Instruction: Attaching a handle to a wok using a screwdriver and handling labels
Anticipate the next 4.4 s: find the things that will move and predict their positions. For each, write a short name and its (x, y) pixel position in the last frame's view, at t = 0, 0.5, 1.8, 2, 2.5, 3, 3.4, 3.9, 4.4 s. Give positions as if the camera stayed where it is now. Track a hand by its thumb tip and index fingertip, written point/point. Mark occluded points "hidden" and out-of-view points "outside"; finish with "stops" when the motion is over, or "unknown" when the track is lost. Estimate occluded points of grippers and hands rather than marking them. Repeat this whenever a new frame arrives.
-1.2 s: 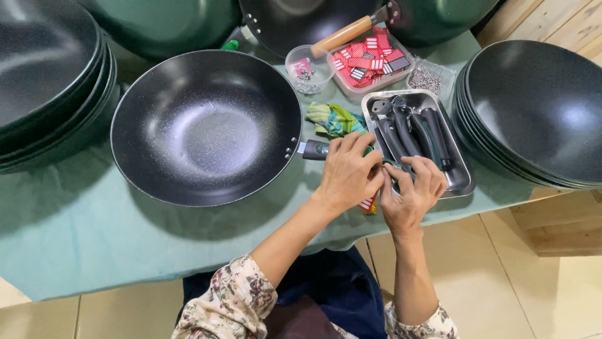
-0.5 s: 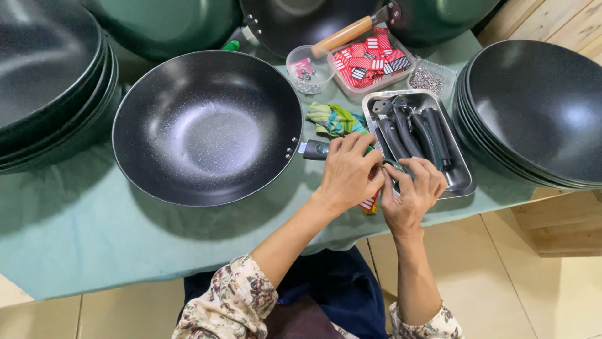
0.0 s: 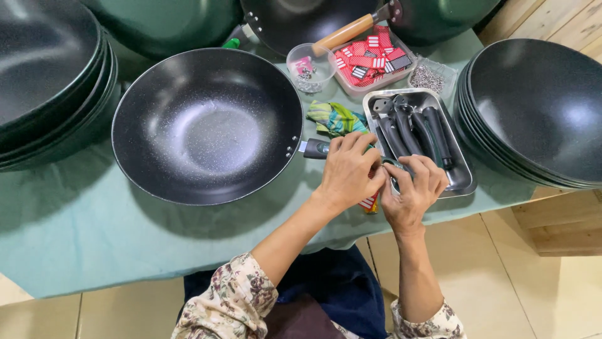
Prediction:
green patterned cloth: (335, 119) (335, 119) (335, 119) (335, 119) (343, 130) (346, 171) (388, 132) (367, 90) (335, 100)
red and white striped label: (370, 201) (372, 199) (377, 158) (363, 141) stops
left hand: (381, 167)/(372, 165) (380, 168)/(376, 161) (330, 126)/(338, 120) (328, 118)/(333, 113) (319, 135)/(331, 118) (308, 144)/(310, 116) (303, 151)/(309, 124) (291, 155)/(301, 133) (293, 179)/(300, 158)
right hand: (384, 164)/(387, 165) (386, 163)/(385, 162) (392, 117)/(393, 111) (373, 139)/(361, 140) (343, 143)/(338, 125) (358, 174)/(344, 146) (408, 142)/(409, 100) (378, 107)/(378, 78) (327, 118)/(331, 100)

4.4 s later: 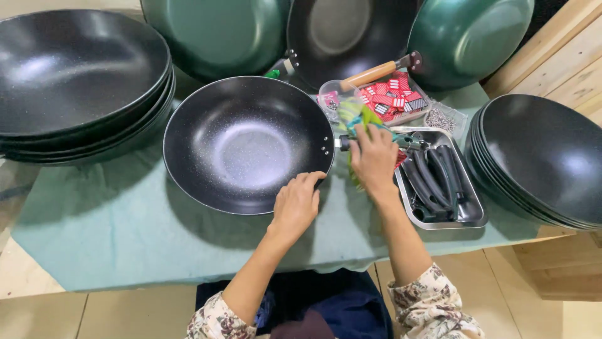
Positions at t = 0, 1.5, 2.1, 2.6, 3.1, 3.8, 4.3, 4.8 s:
green patterned cloth: (361, 127) (391, 134) (383, 151) (378, 149) (349, 145) (357, 131) (358, 129) (389, 136)
left hand: (317, 194)/(324, 176) (315, 192)/(322, 180) (313, 192)/(320, 178) (312, 191)/(320, 178) (312, 190)/(319, 177) (313, 192)/(320, 178) (318, 188)/(321, 174) (322, 173)/(324, 165)
right hand: (351, 143)/(355, 127) (396, 138)/(394, 125) (386, 125)/(388, 127) (357, 129)/(386, 131) (331, 143)/(331, 125) (350, 154)/(344, 133) (340, 149)/(333, 138) (375, 159)/(365, 135)

